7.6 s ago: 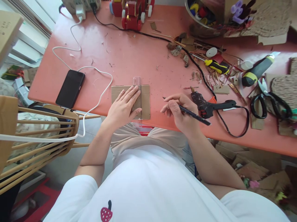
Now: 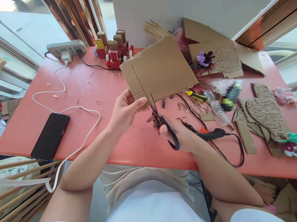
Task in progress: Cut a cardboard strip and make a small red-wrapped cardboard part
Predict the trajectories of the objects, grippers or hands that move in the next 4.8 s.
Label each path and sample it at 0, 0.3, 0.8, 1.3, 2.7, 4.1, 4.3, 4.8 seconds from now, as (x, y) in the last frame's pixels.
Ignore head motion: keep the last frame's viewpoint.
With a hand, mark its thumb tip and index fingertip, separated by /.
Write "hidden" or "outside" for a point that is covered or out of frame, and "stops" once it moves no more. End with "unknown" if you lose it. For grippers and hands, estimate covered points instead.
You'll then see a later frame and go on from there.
rectangular brown cardboard sheet: (159, 71) (159, 72) (158, 70) (159, 63) (161, 63) (168, 66) (168, 66) (163, 76)
left hand: (154, 101)/(141, 94) (155, 102)/(142, 95) (155, 101)/(142, 95) (155, 101)/(144, 91) (150, 91)/(139, 97) (152, 96)/(143, 101) (152, 93)/(142, 103) (153, 100)/(137, 113)
right hand: (158, 123)/(144, 125) (157, 124)/(148, 126) (157, 124)/(151, 128) (153, 122)/(155, 130) (152, 126)/(160, 131) (156, 128)/(164, 134) (150, 127)/(162, 134) (158, 131)/(163, 135)

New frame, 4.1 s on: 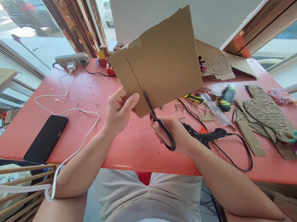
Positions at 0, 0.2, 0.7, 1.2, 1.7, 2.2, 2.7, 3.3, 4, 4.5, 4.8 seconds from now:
rectangular brown cardboard sheet: (159, 63) (158, 63) (155, 72) (155, 70) (156, 68) (156, 70) (156, 68) (161, 72) (156, 80) stops
left hand: (146, 91)/(139, 98) (144, 86)/(137, 101) (145, 91)/(133, 111) (145, 91)/(131, 111) (142, 89)/(135, 111) (148, 93)/(133, 111) (147, 94)/(136, 114) (150, 97)/(139, 116) (139, 89)/(129, 108) (140, 90)/(131, 110) (139, 90)/(130, 111)
right hand: (149, 119)/(161, 133) (144, 121)/(160, 133) (152, 123)/(160, 134) (149, 126)/(161, 134) (152, 125)/(162, 131) (154, 125)/(164, 132) (152, 126)/(163, 134) (153, 127)/(161, 134) (152, 127)/(164, 134) (146, 134)/(162, 137) (147, 134)/(164, 137)

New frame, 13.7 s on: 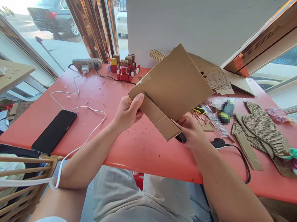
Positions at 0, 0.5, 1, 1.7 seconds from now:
rectangular brown cardboard sheet: (170, 90) (174, 89) (177, 93) (180, 91)
left hand: (156, 90)/(134, 109) (158, 92)/(134, 109) (160, 94)/(136, 112) (150, 84)/(134, 113)
right hand: (161, 125)/(170, 136) (161, 130)/(164, 127) (162, 128)/(166, 126) unknown

